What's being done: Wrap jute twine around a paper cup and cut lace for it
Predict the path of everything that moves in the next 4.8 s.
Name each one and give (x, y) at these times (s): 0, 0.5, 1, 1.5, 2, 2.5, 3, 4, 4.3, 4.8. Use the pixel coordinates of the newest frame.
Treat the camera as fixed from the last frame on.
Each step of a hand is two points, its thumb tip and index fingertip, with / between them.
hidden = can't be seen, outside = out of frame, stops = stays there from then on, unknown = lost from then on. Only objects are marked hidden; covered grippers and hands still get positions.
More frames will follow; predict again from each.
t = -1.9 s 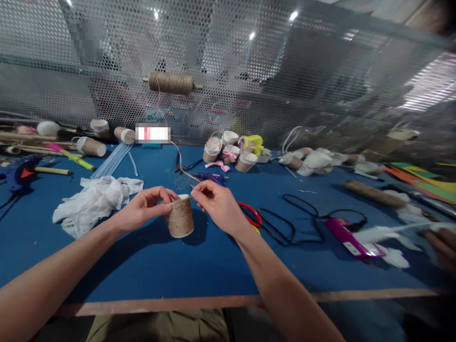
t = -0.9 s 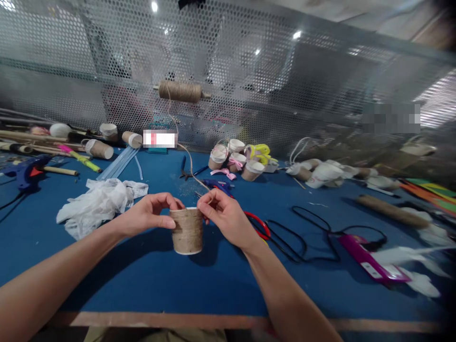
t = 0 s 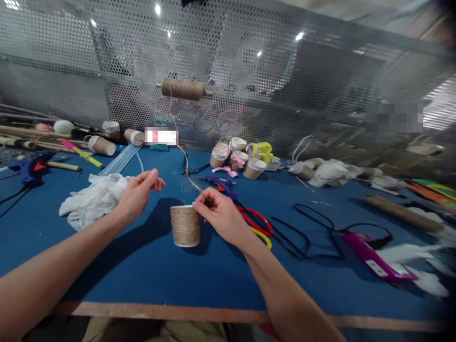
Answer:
twine-wrapped paper cup: (185, 225) (184, 226) (185, 229) (185, 226) (190, 220) (189, 215) (186, 209) stops
blue hot glue gun: (222, 183) (222, 183) (222, 183) (222, 183) (221, 184) (229, 175) (230, 218) (224, 220) (223, 221) (226, 218)
jute twine strand: (191, 181) (189, 184) (188, 188) (184, 186) (169, 177) stops
left hand: (162, 172)/(157, 190) (170, 181)/(163, 195) (186, 213)/(184, 211) (186, 214)/(182, 215) (185, 210)/(180, 212) (181, 206)/(178, 209) (179, 198)/(176, 201) stops
right hand: (193, 202)/(197, 206) (190, 204)/(195, 209) (190, 206)/(194, 210) (192, 203)/(191, 204) (221, 187)/(225, 186) (223, 186)/(224, 183) (220, 227)/(206, 224) unknown

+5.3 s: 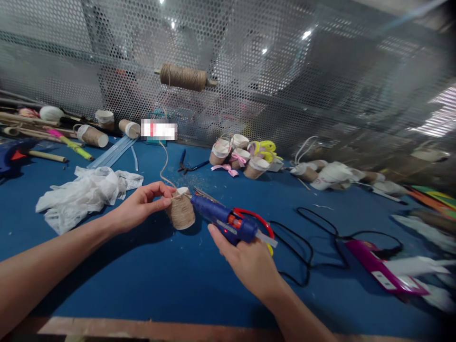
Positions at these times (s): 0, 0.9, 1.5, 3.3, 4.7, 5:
twine-wrapped paper cup: (181, 210) (181, 210) (181, 210) (181, 210) (179, 218) (178, 224)
blue hot glue gun: (226, 221) (226, 221) (223, 223) (226, 214) (220, 175) (221, 177)
left hand: (174, 200)/(169, 202) (174, 199)/(169, 202) (173, 200)/(169, 203) (173, 200)/(168, 204) (173, 204)/(166, 206) (175, 209)/(168, 210)
right hand: (218, 234)/(201, 230) (217, 231)/(203, 226) (226, 238)/(200, 231) (214, 221)/(216, 234) (218, 181)/(221, 181) (186, 178)/(190, 189)

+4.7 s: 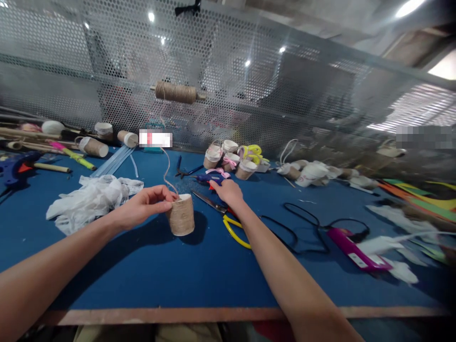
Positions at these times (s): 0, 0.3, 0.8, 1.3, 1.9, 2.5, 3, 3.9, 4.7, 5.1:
twine-wrapped paper cup: (181, 215) (180, 220) (183, 225) (186, 226) (187, 232) (188, 229) (181, 227) (181, 228) (178, 237) (180, 237)
jute twine strand: (165, 177) (165, 177) (201, 179) (203, 180) (202, 181) (203, 181) (189, 185) (177, 163) (191, 191) (171, 182)
left hand: (176, 203)/(169, 205) (177, 207)/(170, 209) (179, 209)/(173, 212) (178, 210)/(175, 214) (176, 212)/(173, 216) (176, 211)/(174, 212) (185, 218)/(181, 215) (182, 219)/(179, 219) (182, 222)/(176, 223) (182, 221)/(175, 222)
right hand: (213, 184)/(216, 183) (185, 181)/(189, 190) (199, 201)/(203, 205) (202, 204)/(205, 207) (199, 203)/(202, 207) (200, 205)/(204, 206) (191, 212)/(194, 216) (166, 118)/(168, 126) (211, 227)/(200, 234) (196, 200)/(193, 211)

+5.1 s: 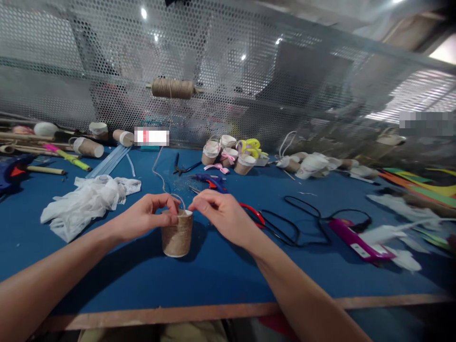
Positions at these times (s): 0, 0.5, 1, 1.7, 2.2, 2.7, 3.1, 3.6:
twine-wrapped paper cup: (177, 235) (186, 250) (185, 259) (184, 241) (182, 230) (182, 223) (181, 215) (182, 213)
blue hot glue gun: (212, 181) (212, 181) (212, 181) (212, 181) (212, 181) (216, 189) (223, 206) (216, 211)
jute twine strand: (164, 182) (164, 182) (163, 164) (173, 179) stops
left hand: (179, 218)/(172, 220) (187, 241)/(182, 243) (190, 252)/(182, 249) (186, 225)/(178, 226) (181, 215)/(173, 219) (178, 212)/(171, 215) (174, 203)/(169, 206) (176, 203)/(171, 207)
right hand: (193, 196)/(190, 208) (179, 160)/(180, 172) (156, 139)/(159, 138) (185, 168)/(184, 180) (217, 191)/(221, 188) unknown

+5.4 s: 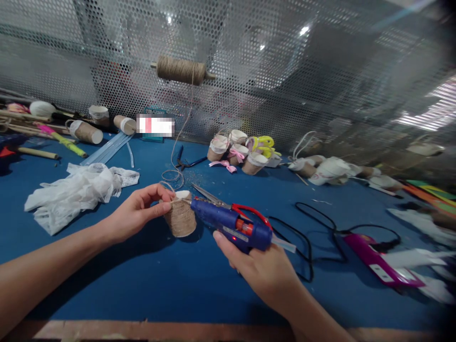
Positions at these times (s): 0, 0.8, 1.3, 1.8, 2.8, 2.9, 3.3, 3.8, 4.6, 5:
blue hot glue gun: (233, 225) (237, 220) (233, 225) (237, 223) (232, 228) (230, 228) (231, 228) (235, 222) (242, 205) (234, 176)
right hand: (220, 238)/(210, 236) (225, 238)/(210, 237) (224, 241)/(208, 237) (229, 239)/(210, 236) (217, 242)/(203, 245) (217, 242)/(203, 243) (218, 241)/(208, 243) (224, 239)/(209, 239) (224, 212)/(225, 220) (224, 176)/(221, 182)

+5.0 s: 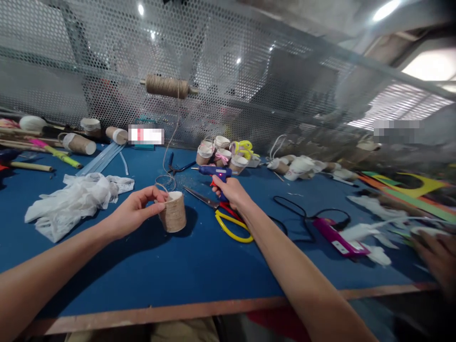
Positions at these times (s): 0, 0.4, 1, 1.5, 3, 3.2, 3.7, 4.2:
twine-wrapped paper cup: (172, 212) (173, 216) (173, 219) (177, 225) (180, 230) (179, 229) (175, 231) (174, 231)
blue hot glue gun: (217, 175) (207, 181) stops
jute twine strand: (166, 179) (166, 179) (173, 182) (181, 187) (180, 187) (176, 187) stops
left hand: (167, 203)/(161, 206) (167, 206)/(162, 209) (169, 207)/(162, 209) (170, 209)/(164, 213) (170, 213)/(166, 213) (173, 224)/(171, 215) (179, 227)/(170, 226) (174, 226)/(165, 226)
right hand: (211, 177)/(210, 183) (205, 175)/(207, 179) (181, 191)/(186, 192) (193, 201)/(198, 204) (192, 205)/(197, 206) (189, 207)/(194, 208) (184, 211)/(189, 214) (186, 209)/(190, 212)

